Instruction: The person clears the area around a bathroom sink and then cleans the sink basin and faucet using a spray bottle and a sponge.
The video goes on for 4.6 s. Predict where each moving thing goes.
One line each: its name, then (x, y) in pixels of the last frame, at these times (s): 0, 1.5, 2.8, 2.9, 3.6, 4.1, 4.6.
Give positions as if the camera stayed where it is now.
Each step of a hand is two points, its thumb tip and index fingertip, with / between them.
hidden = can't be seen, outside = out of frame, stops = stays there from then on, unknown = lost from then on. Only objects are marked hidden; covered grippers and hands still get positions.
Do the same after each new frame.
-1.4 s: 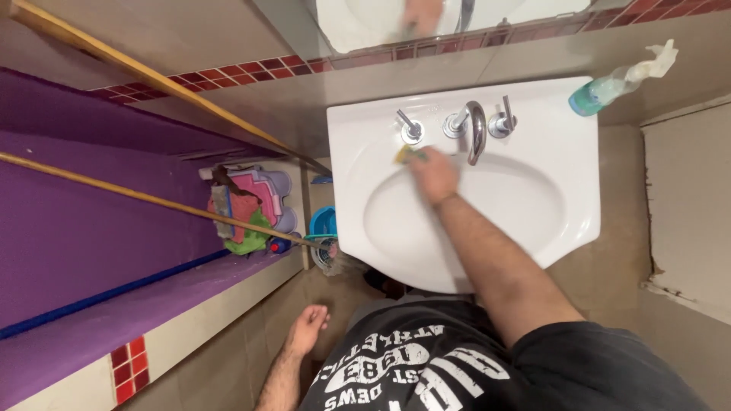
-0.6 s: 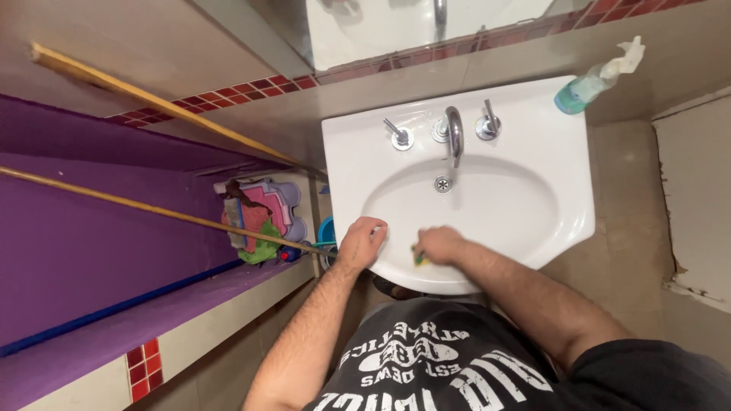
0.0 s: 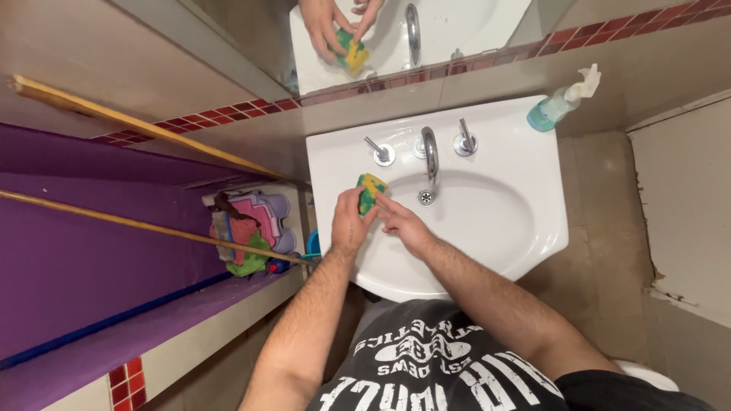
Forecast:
yellow and green sponge: (370, 192) (349, 143) (325, 142) (325, 137) (345, 138) (334, 148) (329, 181)
left hand: (377, 210)/(362, 186) (342, 157)/(350, 139) (319, 142)/(325, 155) (315, 133)/(326, 148) (344, 149)/(347, 150) (331, 157)/(335, 151) (327, 189)/(327, 181)
right hand: (386, 224)/(378, 194) (522, 265)/(510, 262) (460, 269)/(453, 272) (457, 274)/(448, 277) (451, 285)/(446, 287) (443, 282)/(438, 284) (451, 277)/(443, 276)

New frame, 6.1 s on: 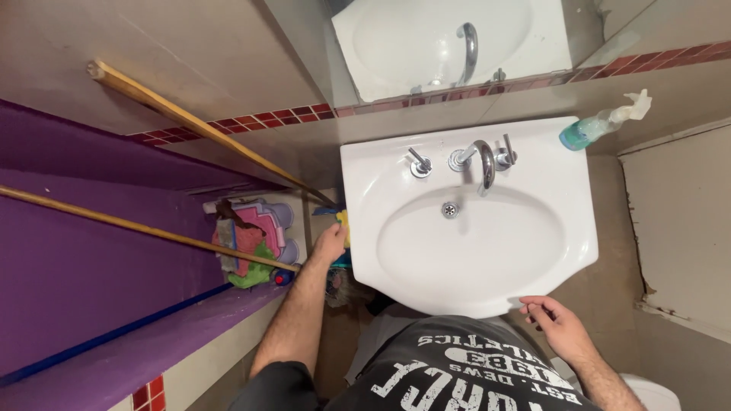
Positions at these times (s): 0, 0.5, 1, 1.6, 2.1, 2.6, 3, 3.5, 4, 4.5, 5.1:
yellow and green sponge: (343, 225) (351, 206) (359, 186) (374, 264) (410, 296) (411, 283) (440, 306) (418, 296) (375, 302) (415, 295) (377, 280)
left hand: (343, 222)/(346, 228) (344, 212)/(347, 211) (352, 206)/(359, 182) (365, 273)/(383, 264) (408, 306)/(415, 298) (405, 292)/(413, 289) (434, 318)/(447, 313) (418, 302)/(425, 300) (350, 328)/(350, 318) (353, 338)/(352, 333) (355, 290)/(355, 281)
right hand: (532, 305)/(519, 302) (533, 303)/(521, 300) (533, 305)/(522, 298) (534, 302)/(523, 296) (478, 286)/(469, 282) (508, 280)/(497, 276) (513, 290)/(503, 288) (423, 312)/(414, 279) (385, 301)/(372, 289) (422, 291)/(415, 275) (379, 293)/(374, 274)

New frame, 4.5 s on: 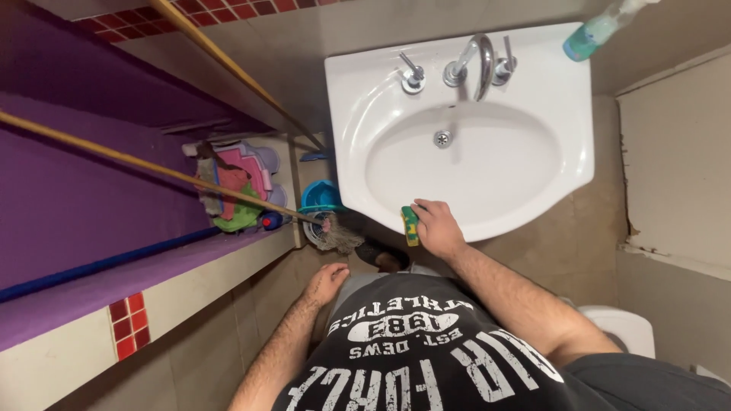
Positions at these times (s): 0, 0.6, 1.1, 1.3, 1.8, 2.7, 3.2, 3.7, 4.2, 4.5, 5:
yellow and green sponge: (410, 225) (371, 210) (382, 216) (386, 219) (532, 189) (544, 154) (555, 96) (565, 118) (460, 93) (477, 104) (429, 108)
left hand: (347, 269)/(346, 266) (349, 217)/(348, 210) (351, 208)/(348, 201) (358, 202)/(355, 203) (373, 211)/(369, 216) (409, 214)/(404, 222) (414, 218)/(409, 227) (416, 218)/(415, 226) (426, 224)/(426, 233) (421, 225)/(422, 235) (396, 232)/(398, 239)
right hand: (418, 221)/(411, 206) (374, 224)/(368, 204) (403, 234)/(406, 215) (387, 230)/(387, 209) (531, 190)/(535, 182) (542, 162)/(539, 137) (553, 109)/(550, 97) (566, 128)/(562, 117) (463, 111)/(459, 103) (482, 110)/(480, 110) (426, 118)/(426, 109)

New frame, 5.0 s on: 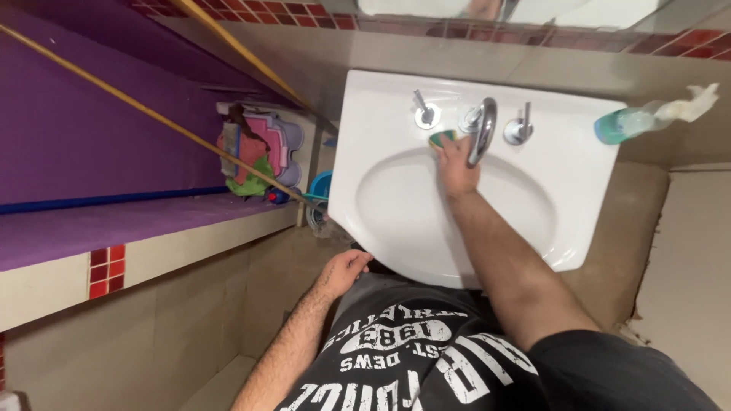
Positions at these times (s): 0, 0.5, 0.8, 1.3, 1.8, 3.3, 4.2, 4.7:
yellow and green sponge: (442, 139) (388, 140) (504, 150) (569, 219) (552, 235) (589, 146) (537, 128) (544, 109)
clear spray bottle with teal liquid: (637, 121) (637, 121) (637, 121) (637, 121) (637, 121) (426, 228) (426, 245) (415, 249)
left hand: (366, 254)/(368, 260) (339, 252)/(343, 256) (343, 251)/(348, 255) (404, 239)/(402, 240) (619, 161)/(607, 107) (438, 239)/(426, 212) (433, 258)/(422, 230) (425, 262)/(411, 235)
right hand: (436, 149)/(439, 139) (388, 157)/(386, 153) (500, 151)/(509, 153) (562, 222)/(571, 217) (544, 247)/(546, 233) (584, 148)/(595, 147) (542, 132)/(552, 137) (546, 108)/(556, 115)

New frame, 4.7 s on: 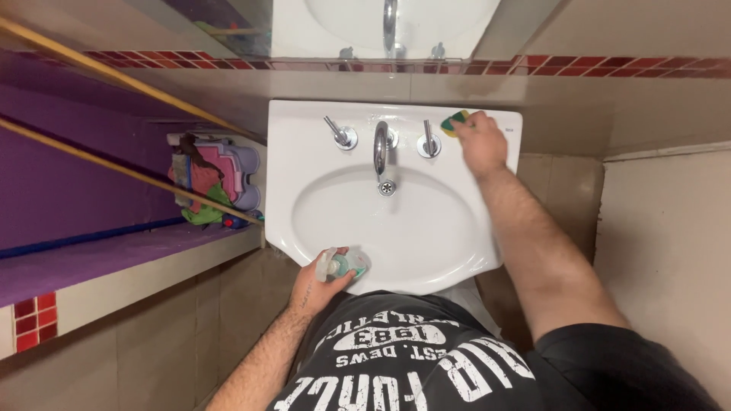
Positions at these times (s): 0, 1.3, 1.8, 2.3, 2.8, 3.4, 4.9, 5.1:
yellow and green sponge: (456, 122) (508, 128) (505, 127) (452, 126) (439, 171) (423, 118) (425, 169) (388, 172)
clear spray bottle with teal liquid: (343, 265) (335, 269) (334, 266) (338, 266) (335, 270) (333, 279) (316, 267) (301, 267)
left hand: (353, 277)/(341, 252) (348, 279)/(334, 257) (346, 278)/(333, 253) (349, 279)/(336, 254) (348, 282)/(335, 256) (347, 288)/(332, 263) (329, 278)/(317, 253) (314, 276)/(304, 250)
right hand: (456, 122)/(468, 127) (497, 131)/(504, 127) (491, 130)/(501, 121) (454, 143)/(443, 124) (443, 185)/(435, 172) (439, 123)/(424, 124) (424, 185)/(425, 171) (392, 184)/(395, 172)

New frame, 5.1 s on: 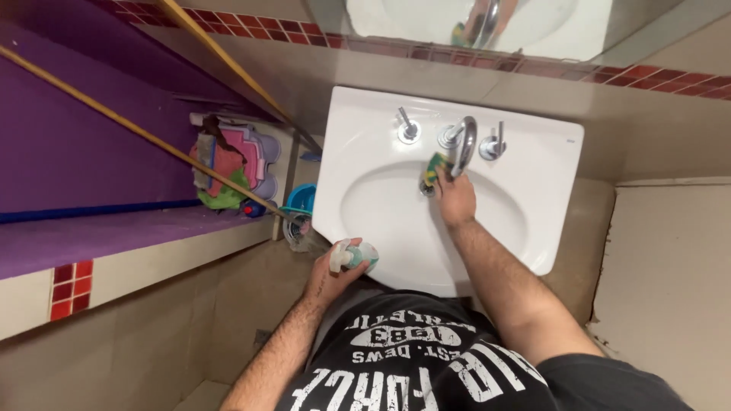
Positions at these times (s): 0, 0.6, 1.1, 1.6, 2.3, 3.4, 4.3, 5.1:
yellow and green sponge: (434, 171) (427, 131) (427, 116) (397, 152) (435, 113) (333, 133) (396, 150) (487, 110)
clear spray bottle with teal liquid: (354, 257) (313, 242) (309, 228) (308, 231) (286, 225) (281, 230) (289, 233) (338, 231)
left hand: (367, 267)/(356, 240) (326, 252)/(319, 227) (321, 239)/(315, 213) (320, 242)/(314, 216) (299, 232)/(291, 207) (296, 239)/(286, 215) (302, 241)/(294, 216) (351, 242)/(342, 216)
right hand: (438, 183)/(441, 172) (421, 173)/(425, 131) (425, 156)/(426, 118) (404, 164)/(401, 160) (402, 113)/(415, 116) (340, 149)/(338, 142) (398, 168)/(398, 151) (515, 122)/(502, 111)

